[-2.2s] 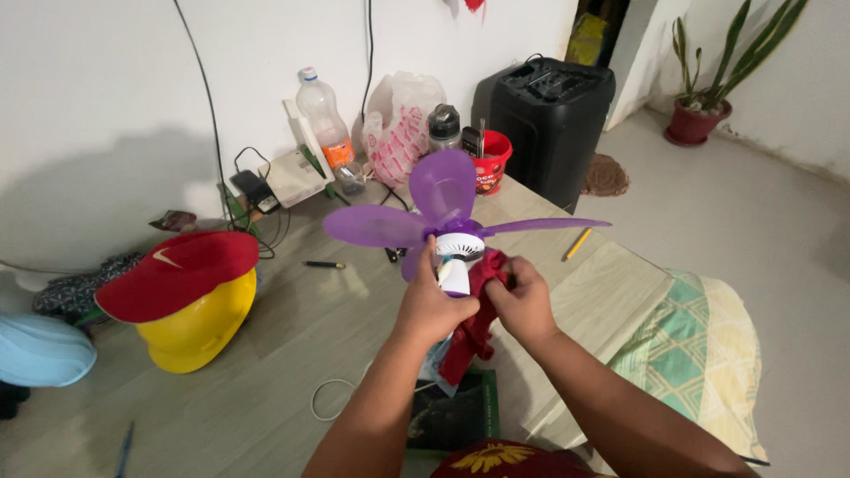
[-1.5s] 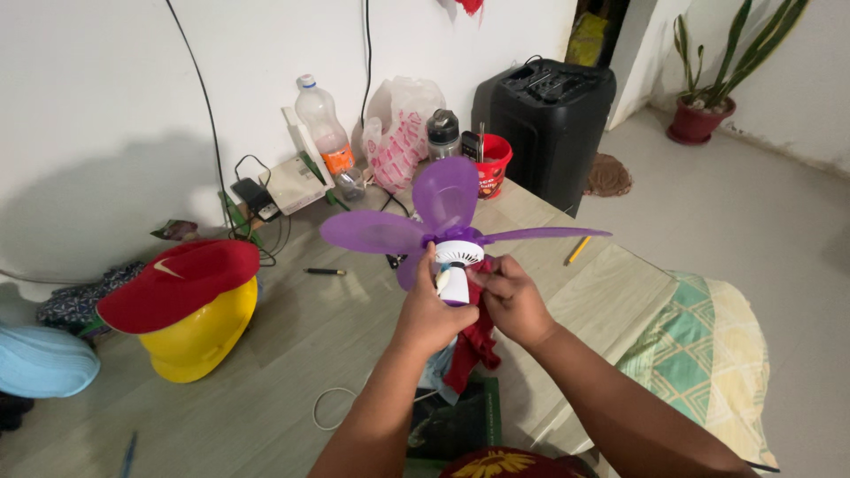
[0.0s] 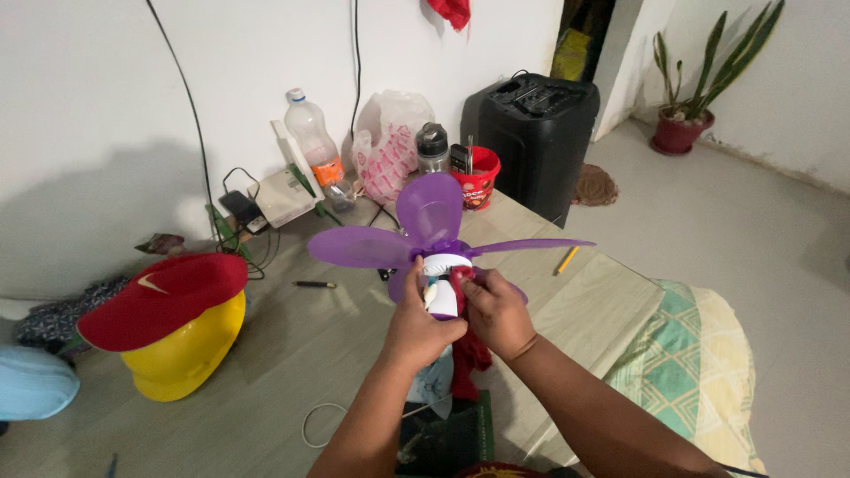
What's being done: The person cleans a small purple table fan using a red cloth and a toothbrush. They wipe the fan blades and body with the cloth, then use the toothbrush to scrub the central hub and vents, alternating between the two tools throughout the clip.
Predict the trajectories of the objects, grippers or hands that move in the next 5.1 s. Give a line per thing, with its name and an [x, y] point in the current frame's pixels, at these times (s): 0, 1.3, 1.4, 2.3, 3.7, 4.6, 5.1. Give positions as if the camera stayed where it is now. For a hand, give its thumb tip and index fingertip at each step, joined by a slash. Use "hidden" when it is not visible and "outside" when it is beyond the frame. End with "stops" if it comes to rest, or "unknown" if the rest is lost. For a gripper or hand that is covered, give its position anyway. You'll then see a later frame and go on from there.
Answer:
red cloth: [467, 343] [481, 400] [476, 400] [462, 384] stops
white and purple toothbrush: [430, 295] [452, 349] [451, 349] [499, 295] [482, 303] [489, 297] [481, 306]
left hand: [460, 323]/[412, 258] [432, 312]/[455, 320] [433, 307]/[451, 315] [469, 307]/[431, 251] [462, 306]/[419, 256] stops
right hand: [470, 295]/[461, 280] [462, 378]/[445, 346] [462, 373]/[446, 347] [503, 304]/[496, 289] [484, 317]/[475, 300] [500, 312]/[486, 285] [483, 317]/[468, 298]

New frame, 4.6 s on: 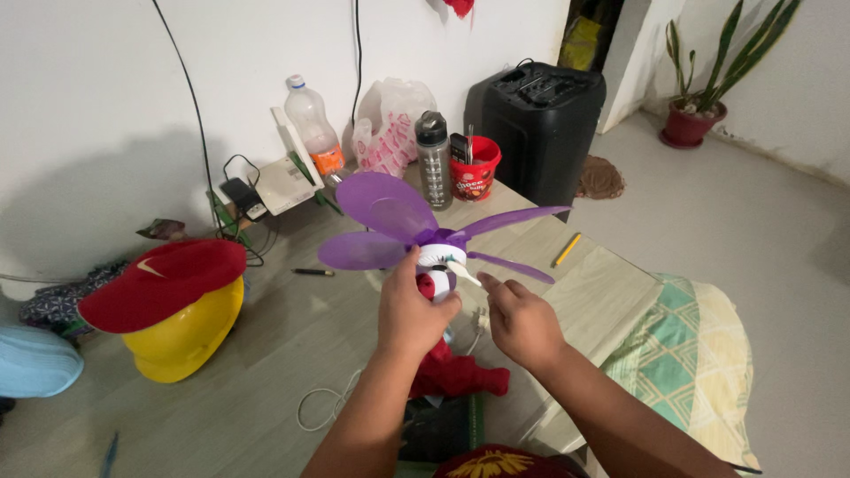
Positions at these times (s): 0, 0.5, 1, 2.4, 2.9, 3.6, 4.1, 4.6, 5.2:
right hand: [492, 301]/[479, 273] [476, 306]/[462, 287] [487, 307]/[475, 282] [486, 284]/[482, 270] [477, 291]/[471, 277] [482, 279]/[481, 274] [471, 285]/[466, 295] stops

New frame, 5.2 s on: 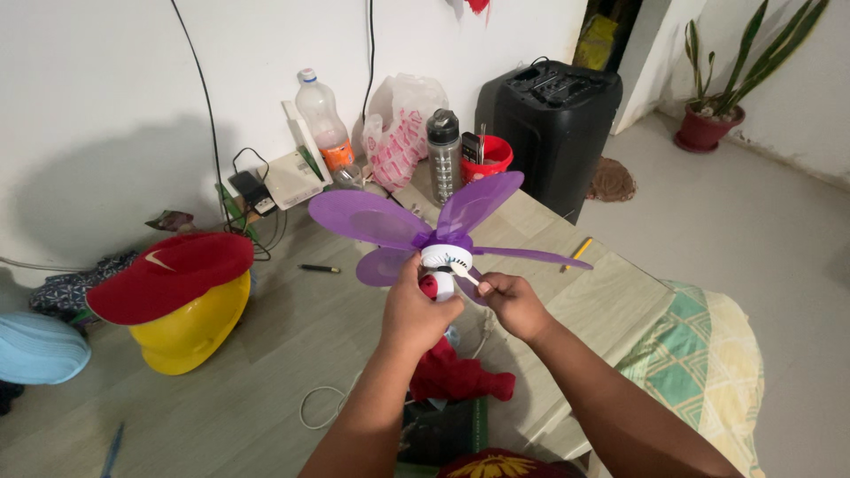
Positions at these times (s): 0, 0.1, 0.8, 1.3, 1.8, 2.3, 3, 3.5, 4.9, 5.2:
right hand: [479, 286]/[476, 296] [478, 287]/[477, 299] [482, 284]/[482, 281] [478, 294]/[477, 300] [478, 287]/[477, 294] [476, 293]/[475, 305] [481, 293]/[481, 304] [495, 296]/[487, 304] [486, 289]/[485, 294] [479, 289]/[477, 293]

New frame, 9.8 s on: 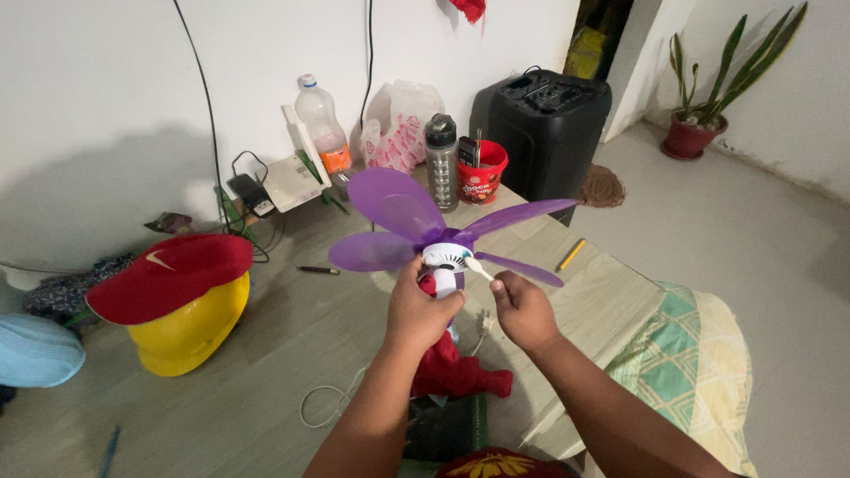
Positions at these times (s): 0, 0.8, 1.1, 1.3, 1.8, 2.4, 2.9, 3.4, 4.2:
red cloth: [449, 369] [447, 372] [449, 372] [450, 372] [449, 368] [449, 367] [421, 377] [493, 342] [479, 286]
white and purple toothbrush: [493, 280] [498, 320] [501, 330] [494, 328] [489, 324] [467, 324] [415, 329] [381, 324] [424, 303]
left hand: [461, 292]/[426, 255] [460, 293]/[417, 258] [462, 294]/[420, 257] [464, 295]/[419, 259] [467, 296]/[422, 260] [461, 324]/[441, 305] [371, 293]/[404, 295] [359, 261]/[373, 293] [436, 252]/[419, 243]
right hand: [491, 282]/[493, 285] [489, 325]/[490, 334] [494, 336]/[493, 344] [489, 336]/[487, 344] [481, 328]/[480, 338] [466, 339]/[458, 327] [451, 389]/[426, 353] [518, 314]/[509, 312] [478, 275]/[490, 257]

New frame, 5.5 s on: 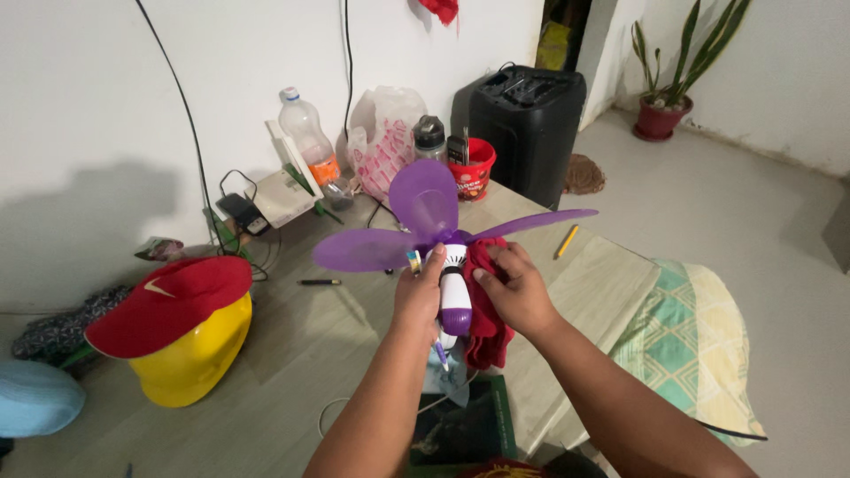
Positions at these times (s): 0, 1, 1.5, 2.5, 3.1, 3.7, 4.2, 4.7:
red cloth: [486, 305] [484, 317] [476, 278] [478, 281] [480, 283] [491, 321] [478, 356] [462, 410]
white and purple toothbrush: [428, 309] [430, 311] [429, 307] [429, 307] [430, 306] [430, 310] [426, 358] [425, 359]
left hand: [439, 245]/[441, 254] [436, 245]/[449, 256] [438, 244]/[450, 255] [437, 242]/[447, 255] [436, 243]/[454, 257] [436, 242]/[449, 259] [406, 299]/[435, 316] [403, 309]/[443, 325]
right hand: [478, 274]/[482, 254] [479, 304]/[472, 287] [466, 271]/[468, 248] [474, 281]/[465, 256] [475, 280]/[469, 249] [483, 304]/[472, 288] [471, 334]/[483, 317] [443, 393]/[435, 355]

